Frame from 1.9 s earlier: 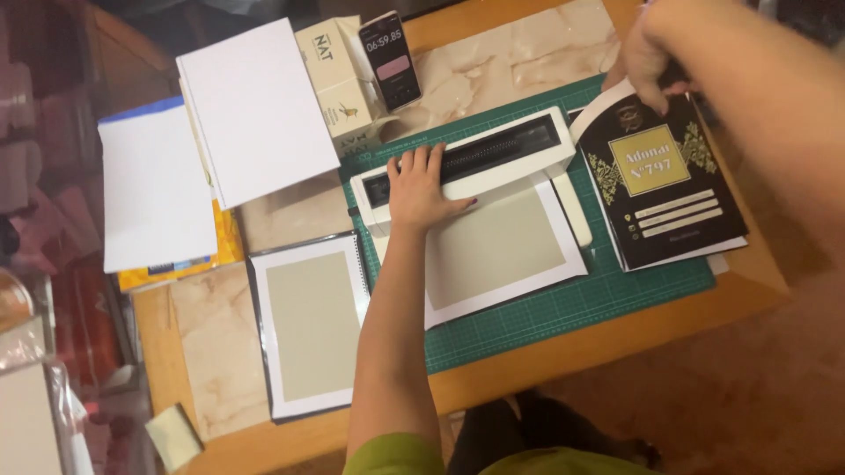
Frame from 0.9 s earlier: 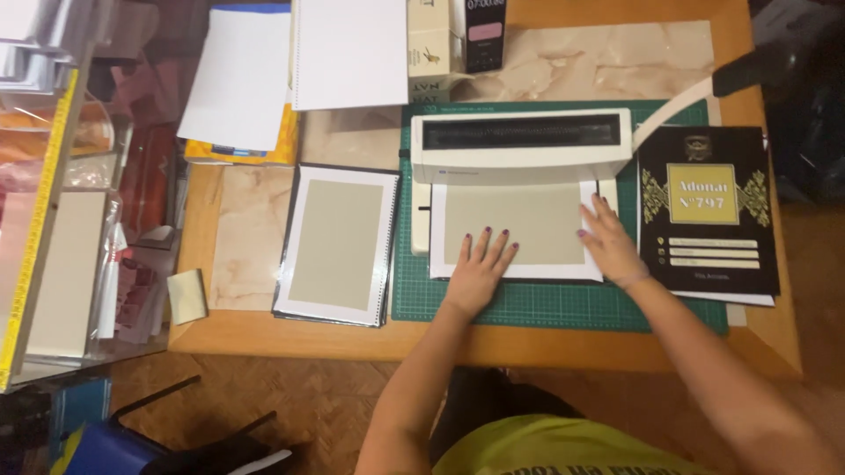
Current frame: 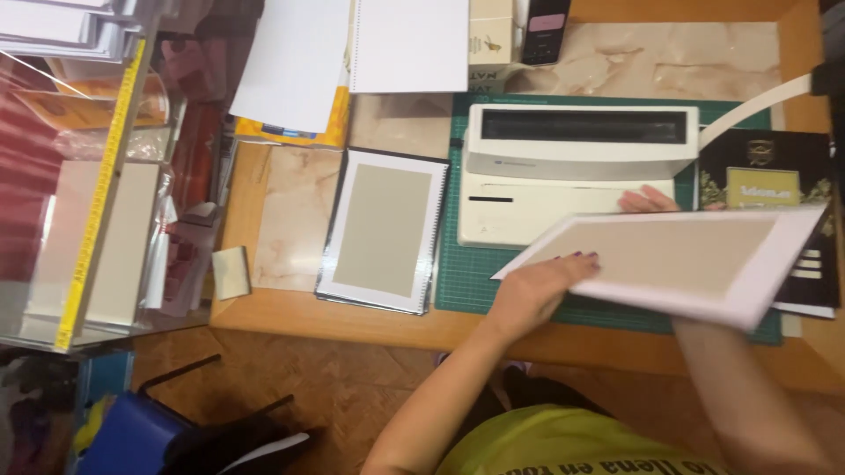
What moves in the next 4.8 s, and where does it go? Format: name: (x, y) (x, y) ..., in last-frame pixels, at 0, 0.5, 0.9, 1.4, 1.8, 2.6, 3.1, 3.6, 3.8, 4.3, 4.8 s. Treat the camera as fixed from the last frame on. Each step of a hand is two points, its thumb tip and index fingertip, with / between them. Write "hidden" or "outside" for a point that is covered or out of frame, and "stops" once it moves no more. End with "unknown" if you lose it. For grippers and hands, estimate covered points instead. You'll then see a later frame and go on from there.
black back cover with pink logo and grey lining: (667, 257) (409, 223) (390, 229) stops
black and gold Adonai cover with grey lining: (766, 198) (766, 198) (766, 198) (766, 198) (766, 198) (757, 222) (739, 237) (623, 257) (592, 250) (579, 232) (575, 233)
left hand: (567, 281)/(588, 268) (363, 228)/(347, 216) (359, 238)/(339, 217) (400, 250)/(386, 220) (502, 257)/(513, 252) (717, 292)/(710, 258) (688, 271)/(680, 244) (545, 224)/(538, 219) (542, 243)/(536, 215) (519, 291)/(537, 237) (511, 289)/(531, 237)
right hand: (675, 210)/(642, 184) (451, 253)/(457, 250) (431, 251)/(443, 257) (432, 252)/(447, 250) (539, 255)/(540, 252) (761, 258)/(808, 244) (756, 264)/(815, 251) (714, 263)/(716, 267) (682, 261)/(680, 269) (662, 255)/(674, 238) (658, 255)/(663, 230)

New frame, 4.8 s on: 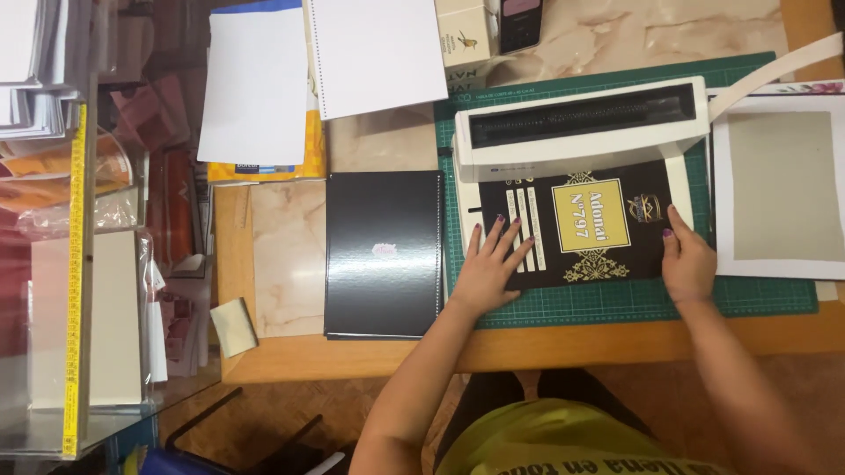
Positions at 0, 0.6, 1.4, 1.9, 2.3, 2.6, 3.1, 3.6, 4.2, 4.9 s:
left hand: (520, 295)/(534, 239) (514, 292)/(506, 226) (509, 290)/(504, 230) (507, 291)/(500, 225) (508, 290)/(499, 222) (508, 291)/(499, 223) (508, 291)/(498, 223) (506, 295)/(514, 233) stops
right hand: (671, 235)/(673, 208) (656, 287)/(660, 213) (672, 277)/(664, 200) (667, 282)/(647, 209) (681, 277)/(672, 200) (681, 277)/(665, 205) (677, 279)/(659, 206) (669, 224)/(684, 206) (672, 221)/(688, 199) (674, 223)/(690, 201)

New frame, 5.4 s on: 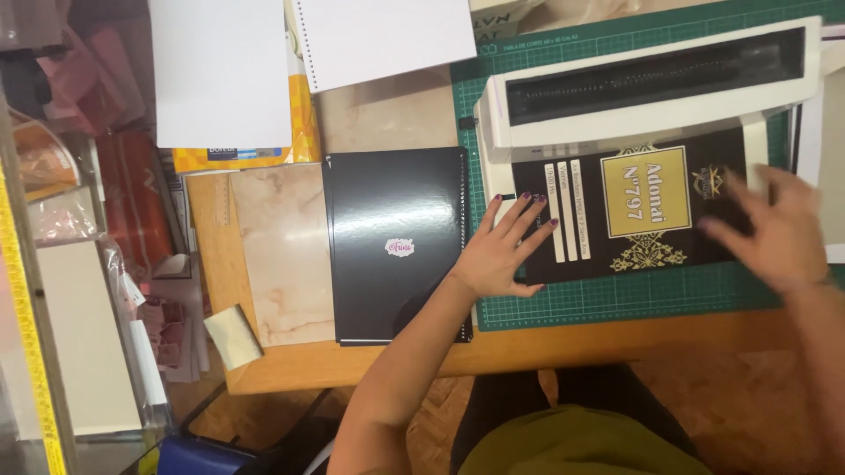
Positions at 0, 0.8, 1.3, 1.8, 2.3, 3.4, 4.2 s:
white binding punch machine with lever: (650, 119) (650, 119) (650, 119) (650, 119) (646, 107) (613, 144) (598, 132)
left hand: (547, 289)/(554, 223) (540, 283)/(532, 218) (534, 282)/(530, 220) (677, 165)/(706, 102) (686, 126)/(730, 62) (682, 138)/(729, 68) (678, 138)/(729, 71)
right hand: (707, 233)/(720, 178) (723, 263)/(718, 177) (723, 261)/(715, 175) outside outside (825, 263)/(832, 250) (768, 254)/(787, 229)

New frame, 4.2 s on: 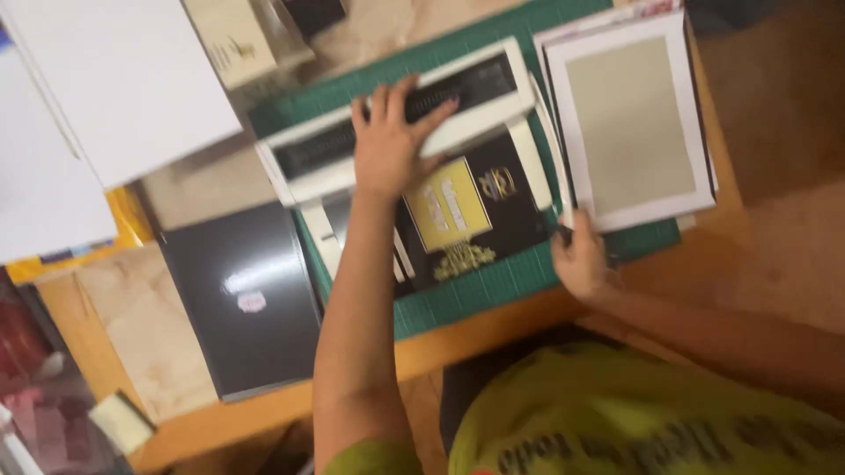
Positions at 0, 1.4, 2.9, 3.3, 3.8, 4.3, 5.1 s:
black and gold Adonai cover with grey lining: (440, 215) (440, 215) (464, 214) (275, 249) (259, 288) (251, 293) (251, 293)
white binding punch machine with lever: (407, 153) (412, 145) (426, 155) (426, 155) (426, 155) (418, 162) (415, 149)
left hand: (448, 156)/(455, 97) (439, 157)/(441, 80) (387, 313)/(394, 298) (218, 293)/(187, 288) (212, 304)/(184, 300) (322, 269)/(322, 259) (578, 220)/(571, 230)
right hand: (572, 233)/(583, 208) outside (523, 154)/(467, 155) (358, 260)/(355, 249) (324, 298)/(334, 299) (381, 262)/(387, 264) (620, 183)/(649, 150)

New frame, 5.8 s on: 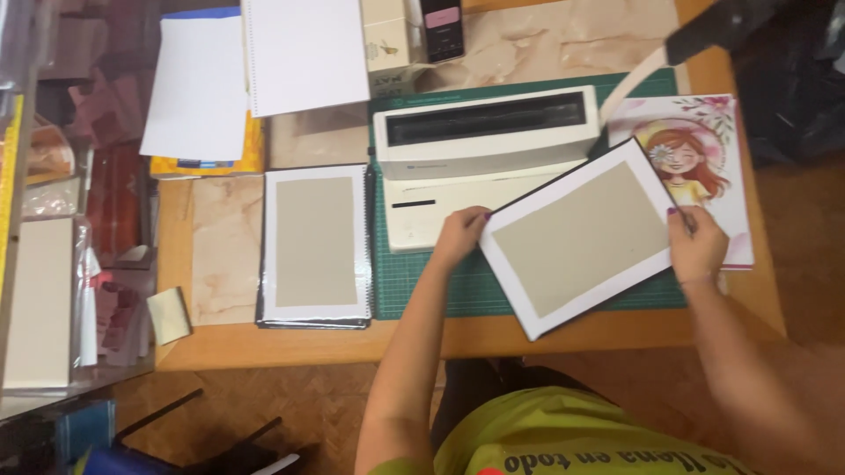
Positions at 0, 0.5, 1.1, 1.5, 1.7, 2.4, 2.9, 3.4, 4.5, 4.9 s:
black-edged cover with white border and grey lining: (582, 237) (517, 229) (508, 218) (508, 219) (509, 221) (509, 219) (511, 227) (509, 226) (507, 218) (507, 214)
left hand: (485, 215)/(494, 217) (449, 283)/(450, 233) (437, 290)/(433, 227) (436, 289)/(427, 227) (436, 290)/(426, 227) (434, 290)/(420, 227) (432, 293)/(419, 232) (431, 289)/(417, 230) (431, 281)/(411, 220) (432, 280)/(427, 218)
right hand: (675, 211)/(678, 209) (608, 231)/(610, 229) (564, 275)/(572, 213) (579, 280)/(571, 212) (581, 279)/(571, 214) (583, 280)/(570, 213) (584, 287)/(575, 227) (584, 283)/(572, 222) (586, 272)/(575, 204) (582, 249)/(582, 200)

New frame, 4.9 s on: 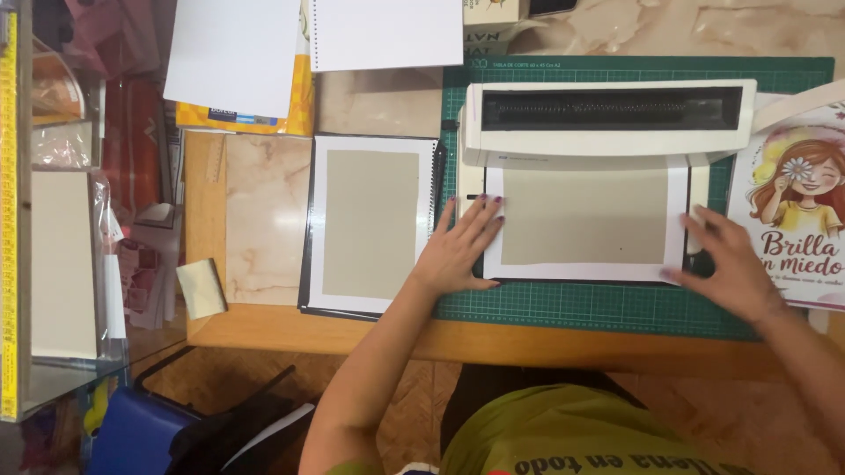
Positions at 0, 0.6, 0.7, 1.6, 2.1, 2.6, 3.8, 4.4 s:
right hand: (675, 272)/(687, 216) (678, 215)/(695, 194) (678, 213)/(695, 194) (676, 217)/(695, 195) (679, 218)/(700, 195) (679, 218)/(701, 197) (678, 217)/(699, 195) (658, 295)/(675, 218)

